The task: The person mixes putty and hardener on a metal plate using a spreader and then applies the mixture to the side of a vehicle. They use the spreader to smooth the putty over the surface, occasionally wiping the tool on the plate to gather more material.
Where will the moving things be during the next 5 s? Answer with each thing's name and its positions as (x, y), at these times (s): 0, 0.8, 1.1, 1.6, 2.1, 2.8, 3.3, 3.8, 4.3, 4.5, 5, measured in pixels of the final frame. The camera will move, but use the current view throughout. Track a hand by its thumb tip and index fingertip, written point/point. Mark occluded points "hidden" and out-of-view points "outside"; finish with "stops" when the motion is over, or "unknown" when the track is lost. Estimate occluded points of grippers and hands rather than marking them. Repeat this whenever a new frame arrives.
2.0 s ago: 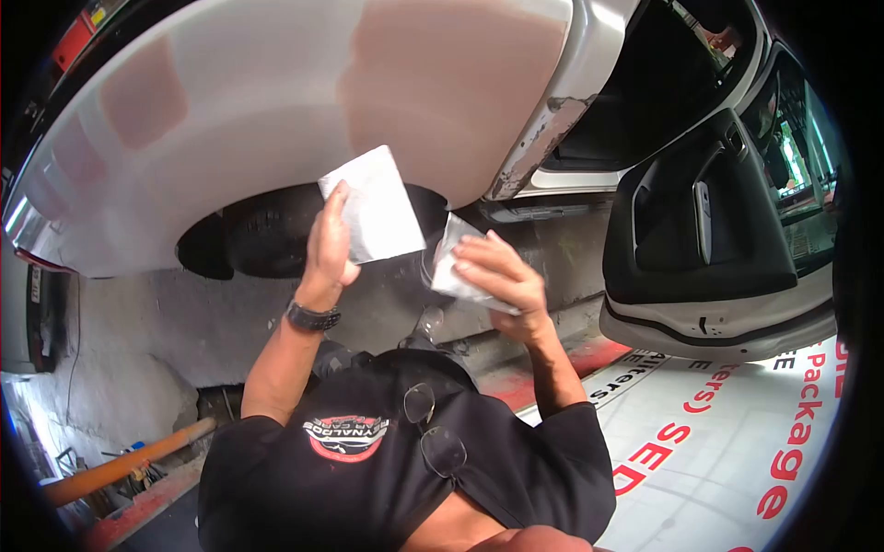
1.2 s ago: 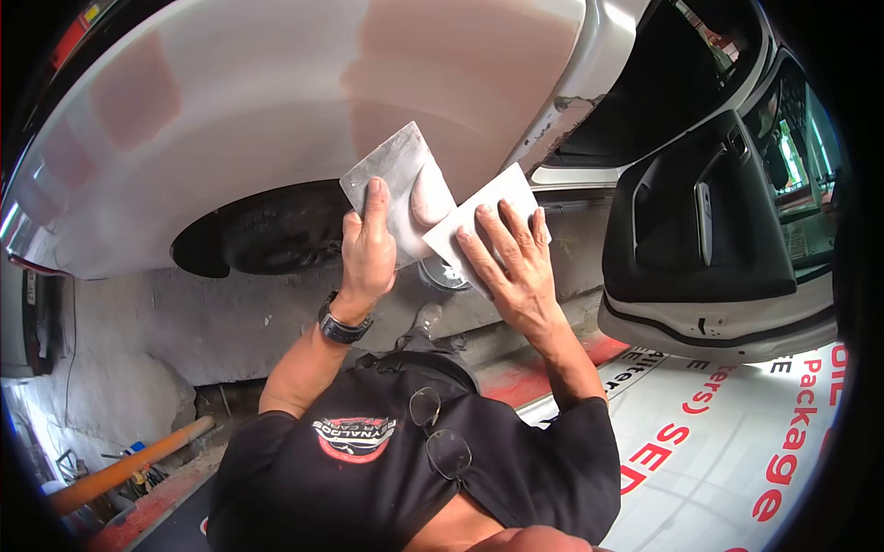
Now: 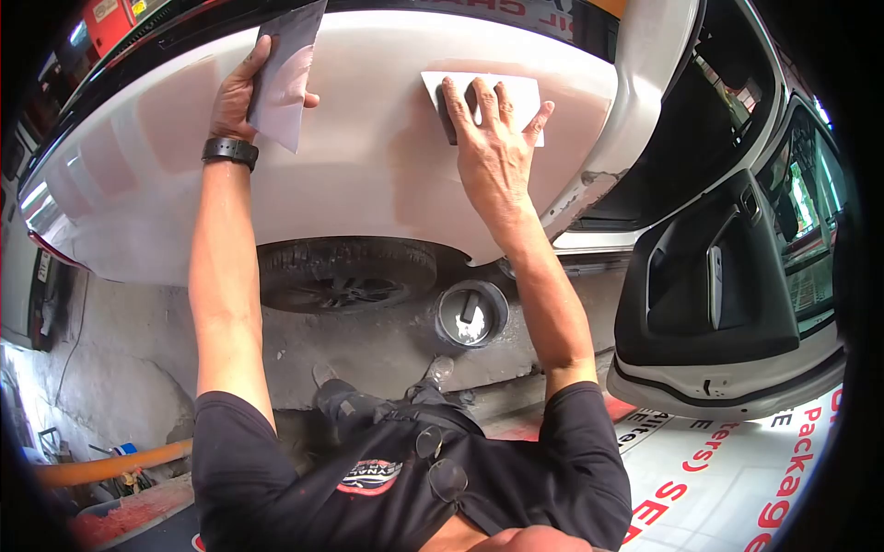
metal putty spreader with black grip: (483, 109) (467, 102) (450, 162) (480, 94) (465, 112) (427, 199) (484, 105) (468, 112) (422, 200) (466, 183) (489, 98)
right hand: (474, 126)/(445, 82) (449, 119)/(430, 72) (438, 177)/(421, 137) (468, 107)/(442, 63) (455, 126)/(431, 84) (410, 215)/(404, 180) (476, 116)/(449, 74) (450, 127)/(436, 84) (407, 214)/(399, 180) (454, 198)/(445, 162) (474, 110)/(456, 67)

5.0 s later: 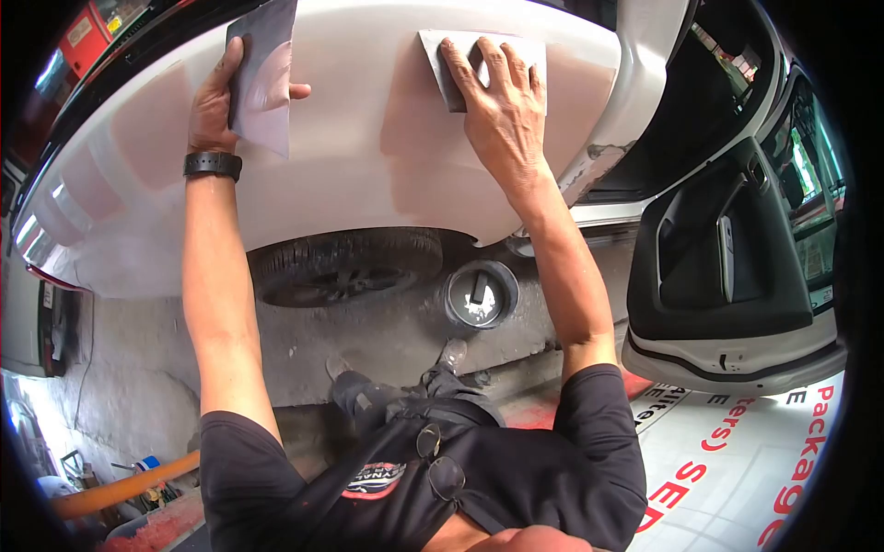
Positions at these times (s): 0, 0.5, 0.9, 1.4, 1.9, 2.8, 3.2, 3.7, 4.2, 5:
metal mixing plate with pink putty: (262, 77) (262, 87) (261, 70) (259, 71) (345, 148) (394, 158) (236, 19) stops
metal putty spreader with black grip: (485, 73) (418, 171) (465, 184) (471, 62) (555, 163) (503, 238) (559, 84) (547, 95) (545, 80) (467, 172)
left hand: (226, 47)/(276, 41) (231, 43)/(273, 64) (230, 36)/(270, 58) (227, 45)/(270, 53) (291, 125)/(331, 111) (379, 110)/(388, 129) outside outside/(260, 3) (215, 3)/(259, 1) (213, 3)/outside
right hand: (470, 87)/(446, 43) (407, 185)/(388, 148) (469, 206)/(464, 165) (465, 90)/(475, 51) (547, 193)/(552, 131) (508, 269)/(477, 244) (552, 96)/(535, 56) (538, 110)/(519, 68) (537, 91)/(524, 54) (451, 185)/(448, 155)

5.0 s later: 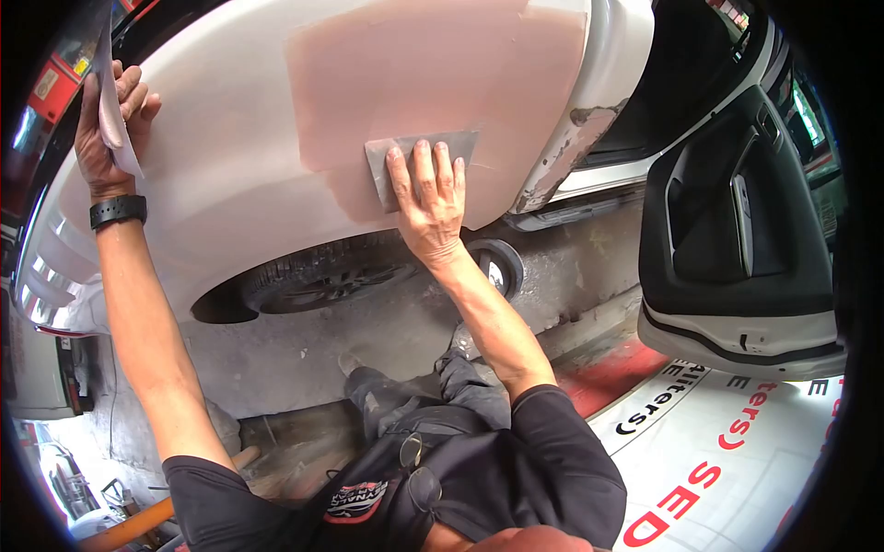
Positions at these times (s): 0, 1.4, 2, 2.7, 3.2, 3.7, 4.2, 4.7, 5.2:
metal putty spreader with black grip: (420, 168) (458, 225) (461, 224) (463, 222) (465, 220) (469, 232) (518, 73) (544, 23) (473, 62)
right hand: (406, 185)/(392, 153) (473, 241)/(491, 171) (477, 239)/(492, 167) (481, 237)/(494, 166) (482, 235)/(494, 163) (488, 245)/(488, 180) (521, 100)/(497, 48) (539, 54)/(520, 3) (454, 86)/(425, 37)

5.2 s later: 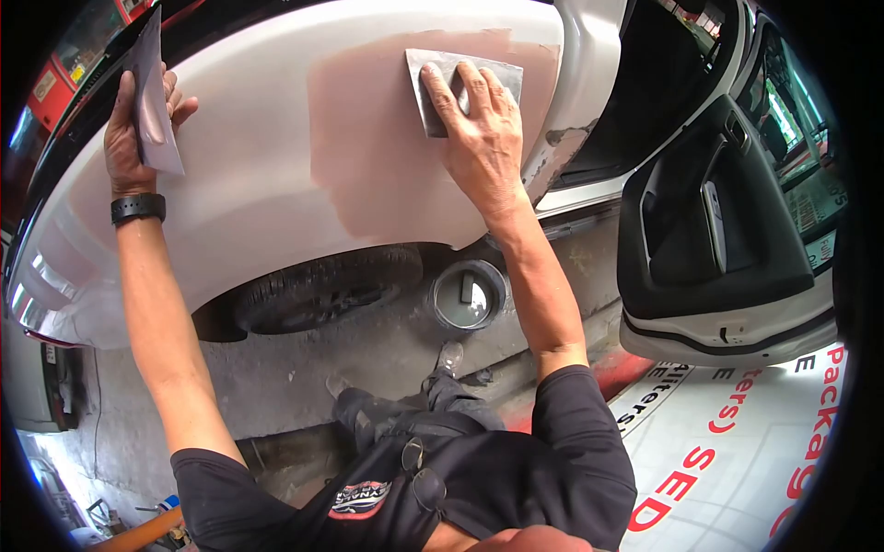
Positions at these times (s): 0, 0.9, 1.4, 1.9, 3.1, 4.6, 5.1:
metal mixing plate with pink putty: (153, 97) (148, 97) (247, 161) (387, 214) (158, 81) stops
metal putty spreader with black grip: (464, 92) (382, 228) (538, 162) (466, 231) (540, 65) (447, 217) (535, 68)
left hand: (126, 79)/(165, 66) (125, 82)/(163, 68) (193, 139)/(230, 125) (393, 167)/(403, 195) (135, 61)/(173, 51) (136, 61)/(168, 53) (139, 61)/(177, 51)
right hand: (447, 113)/(426, 71) (371, 245)/(358, 209) (534, 189)/(537, 146) (466, 287)/(426, 263) (531, 79)/(513, 38) (437, 232)/(431, 205) (526, 79)/(513, 41)

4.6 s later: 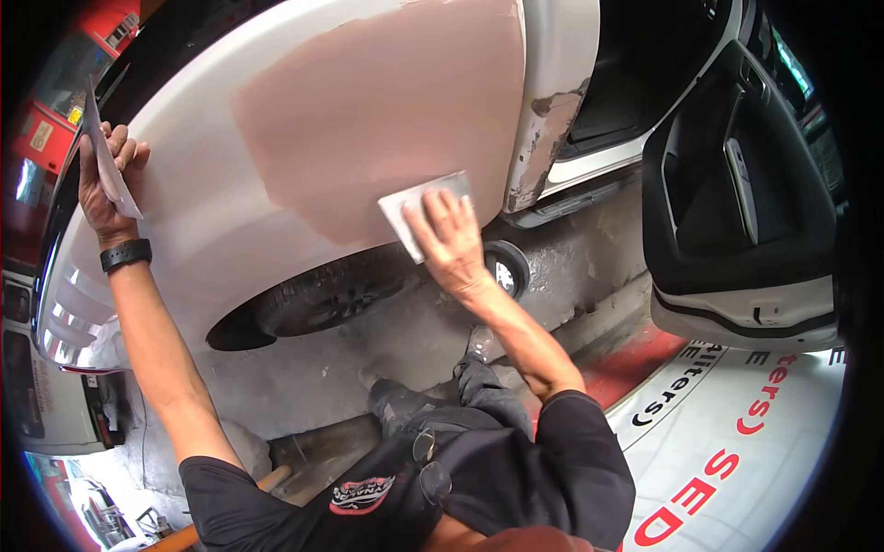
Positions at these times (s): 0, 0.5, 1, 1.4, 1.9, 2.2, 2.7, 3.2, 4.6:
metal mixing plate with pink putty: (106, 155) (110, 153) (107, 151) (106, 156) (117, 143) (332, 289) (380, 325) (377, 294) (311, 331)
metal putty spreader with black grip: (428, 214) (482, 31) (454, 79) (408, 175) (392, 239) (466, 264) (431, 315) (460, 352) (344, 131)
left hand: (82, 146)/(106, 130) (85, 145)/(113, 125) (83, 147)/(110, 127) (84, 148)/(108, 128) (85, 143)/(118, 115) (288, 283)/(312, 265) (354, 316)/(371, 339) (336, 281)/(377, 263) (282, 312)/(310, 300)
right hand: (421, 231)/(407, 205) (477, 46)/(444, 7) (450, 96)/(419, 58) (399, 190)/(380, 159) (415, 278)/(394, 238) (478, 294)/(459, 247) (434, 349)/(392, 326) (463, 377)/(437, 364) (360, 186)/(346, 97)

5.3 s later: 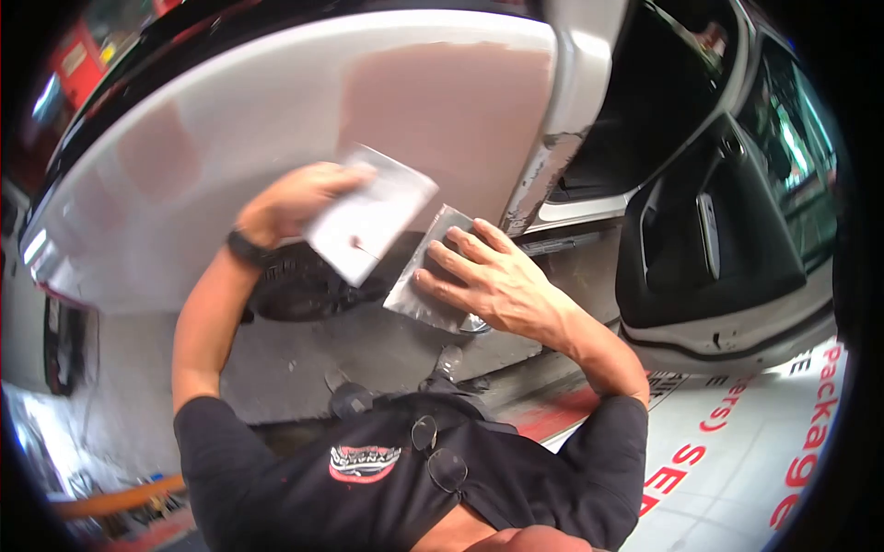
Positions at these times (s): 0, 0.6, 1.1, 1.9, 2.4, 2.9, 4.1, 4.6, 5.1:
metal mixing plate with pink putty: (369, 214) (219, 43) (215, 53) (208, 51) (218, 49) (222, 47) (208, 52) (407, 101) (261, 0)
metal putty spreader with black grip: (442, 270) (531, 85) (522, 89) (491, 181) (525, 104) (526, 76) (471, 208) (481, 174) (514, 110)
left hand: (367, 172)/(374, 195) (205, 21)/(233, 29) (203, 27)/(231, 32) (199, 25)/(230, 26) (204, 25)/(237, 30) (209, 23)/(241, 28) (199, 26)/(230, 22) (404, 55)/(409, 85) outside
right hand: (462, 291)/(427, 266) (536, 104)/(525, 70) (526, 108)/(516, 74) (488, 194)/(487, 172) (525, 125)/(521, 93) (527, 93)/(519, 60) (472, 226)/(472, 196) (491, 209)/(465, 176) (519, 133)/(511, 97)

